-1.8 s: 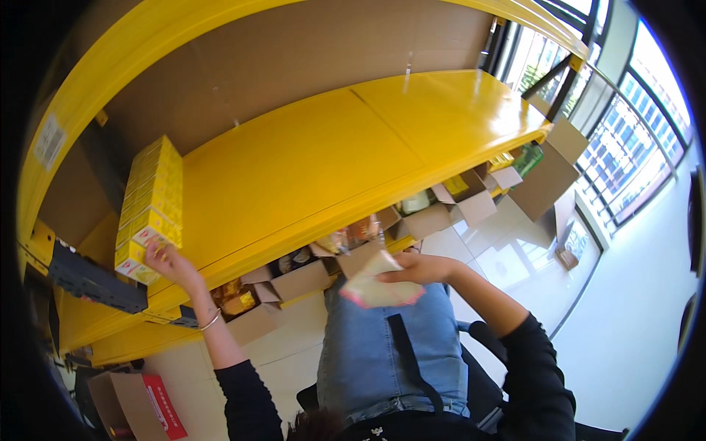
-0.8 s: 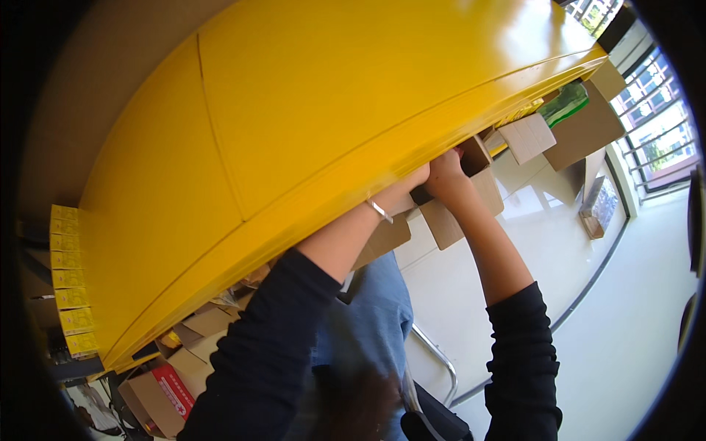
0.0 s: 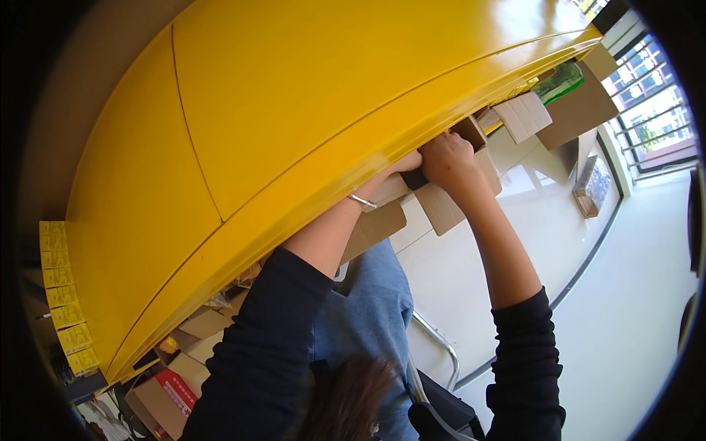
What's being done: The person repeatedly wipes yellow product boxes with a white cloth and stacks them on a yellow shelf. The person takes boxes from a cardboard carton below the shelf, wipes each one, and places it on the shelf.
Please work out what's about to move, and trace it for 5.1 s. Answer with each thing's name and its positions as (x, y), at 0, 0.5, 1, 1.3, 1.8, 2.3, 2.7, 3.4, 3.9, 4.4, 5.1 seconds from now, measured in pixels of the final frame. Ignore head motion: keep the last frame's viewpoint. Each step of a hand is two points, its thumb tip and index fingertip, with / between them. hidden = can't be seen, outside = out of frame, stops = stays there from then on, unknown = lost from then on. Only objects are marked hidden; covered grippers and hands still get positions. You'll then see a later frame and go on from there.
white cloth with pink trim: hidden hidden hidden (464, 140) (515, 323) (65, 286) (75, 300) (108, 308) (131, 289) (125, 283) (104, 281)
yellow drink carton: hidden hidden hidden (440, 146) (395, 338) (91, 301) (88, 301) (83, 284) (86, 300) (85, 293) (86, 286)
left hand: (409, 145)/(410, 129) (407, 148)/(409, 131) (416, 157)/(407, 140) (428, 157)/(419, 128) (390, 378)/(360, 284) (87, 305)/(64, 267) (85, 309)/(67, 272) (80, 304)/(87, 276) (84, 315)/(76, 279) (81, 306)/(69, 276) (89, 303)/(72, 272)
right hand: (428, 156)/(428, 137) (429, 155)/(427, 150) (434, 149)/(430, 143) (446, 161)/(446, 120) (450, 346)/(465, 251) (85, 301)/(55, 276) (106, 313)/(61, 299) (145, 332)/(101, 322) (160, 322)/(127, 283) (126, 297)/(122, 263) (122, 301)/(93, 262)

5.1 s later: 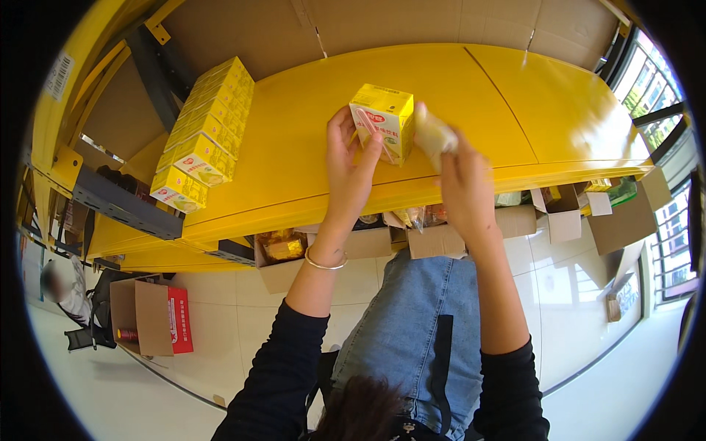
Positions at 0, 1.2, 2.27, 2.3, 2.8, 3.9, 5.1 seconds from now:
white cloth with pink trim: (434, 136) (408, 102) (379, 138) (379, 138) (375, 119) (402, 118) (400, 151)
yellow drink carton: (383, 125) (380, 131) (328, 134) (329, 134) (346, 126) (352, 126) (344, 127)
left hand: (379, 134)/(359, 106) (388, 136)/(355, 99) (299, 141)/(301, 116) (302, 140)/(303, 115) (357, 131)/(313, 105) (384, 141)/(334, 105) (379, 140)/(320, 116)
right hand: (444, 155)/(439, 121) (403, 103)/(386, 109) (383, 120)/(386, 147) (383, 121)/(387, 148) (380, 124)/(366, 126) (419, 106)/(400, 116) (395, 131)/(400, 145)

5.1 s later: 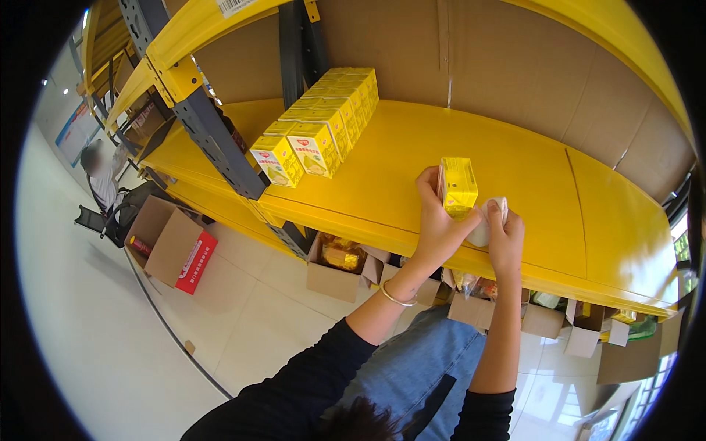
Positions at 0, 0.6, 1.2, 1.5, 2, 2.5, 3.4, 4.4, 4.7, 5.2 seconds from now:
white cloth with pink trim: (485, 223) (450, 235) (334, 213) (327, 210) (317, 211) (348, 261) hidden hidden hidden hidden
yellow drink carton: (457, 185) (432, 192) (302, 171) (298, 166) (299, 160) (301, 167) stops
left hand: (475, 207)/(437, 164) (424, 207)/(410, 168) (300, 177)/(291, 170) (295, 177)/(286, 171) (291, 173)/(280, 168) (299, 201)/(279, 187) (581, 329)/(592, 313) (575, 288)/(577, 294) stops
right hand: (489, 204)/(486, 218) (440, 213)/(456, 198) (326, 194)/(346, 178) (319, 192)/(341, 168) (314, 193)/(336, 165) (344, 247)/(354, 248) (601, 302)/(604, 297) (575, 312)/(574, 306) (576, 306)/(578, 296) (575, 300)/(581, 294)

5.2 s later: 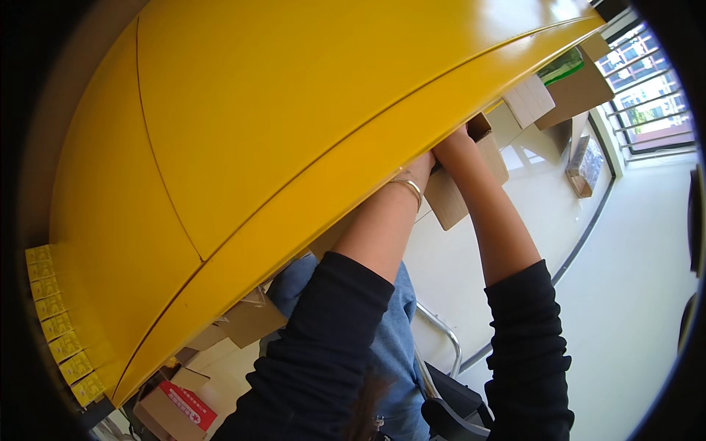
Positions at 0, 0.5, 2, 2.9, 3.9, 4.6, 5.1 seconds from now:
white cloth with pink trim: hidden hidden (56, 357) (125, 329) (70, 357) (86, 295) (95, 338)
yellow drink carton: hidden hidden (95, 312) (83, 318) (87, 327) (85, 320) (86, 343)
left hand: (401, 95)/(416, 93) (406, 98)/(422, 96) (111, 328)/(87, 297) (98, 342)/(81, 306) (91, 343)/(71, 312) (92, 340)/(71, 306) (105, 367)/(62, 310)
right hand: (411, 105)/(417, 87) (420, 114)/(421, 98) (83, 363)/(58, 360) (166, 351)/(119, 328) (97, 377)/(48, 337) (99, 314)/(74, 269) (121, 352)/(84, 333)

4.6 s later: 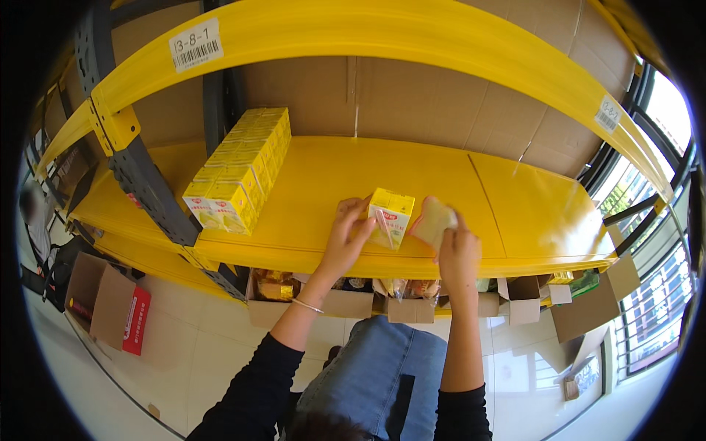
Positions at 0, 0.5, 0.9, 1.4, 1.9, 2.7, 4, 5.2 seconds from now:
white cloth with pink trim: (434, 222) (398, 229) (416, 188) (384, 216) (387, 235) (395, 219) (368, 230) (320, 139)
yellow drink carton: (389, 217) (379, 219) (377, 218) (351, 212) (374, 180) (370, 199) (354, 187) (309, 127)
left hand: (374, 224)/(372, 200) (390, 240)/(376, 194) (391, 240)/(376, 194) (340, 195)/(363, 199) (394, 182)/(363, 161) (385, 208)/(358, 181) (362, 199)/(359, 169) (314, 136)/(299, 133)
right hand: (446, 233)/(444, 213) (396, 249)/(398, 220) (421, 202)/(415, 183) (381, 217)/(376, 216) (402, 213)/(395, 210) (395, 216)/(386, 206) (364, 209)/(376, 197) (318, 141)/(327, 129)

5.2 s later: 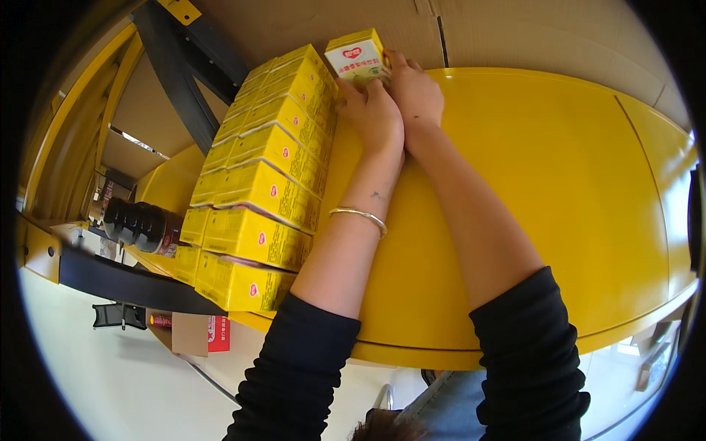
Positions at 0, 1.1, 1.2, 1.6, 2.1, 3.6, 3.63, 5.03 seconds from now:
white cloth with pink trim: (385, 79) (373, 74) (371, 72) (366, 92) (584, 344) hidden hidden (647, 315)
yellow drink carton: (359, 64) (339, 64) (337, 64) (335, 55) (359, 71) stops
left hand: (372, 77)/(347, 76) (363, 76)/(327, 81) (361, 74)/(329, 79) (333, 72)/(346, 72) (587, 204)/(593, 178) (639, 257)/(638, 247) (638, 258)/(637, 248) (648, 309)/(654, 291)
right hand: (383, 83)/(392, 60) (374, 84)/(367, 59) (375, 83)/(368, 62) (366, 110)/(377, 100) (573, 376)/(579, 354) (623, 262)/(617, 253) (623, 262)/(616, 253) (656, 307)/(656, 290)

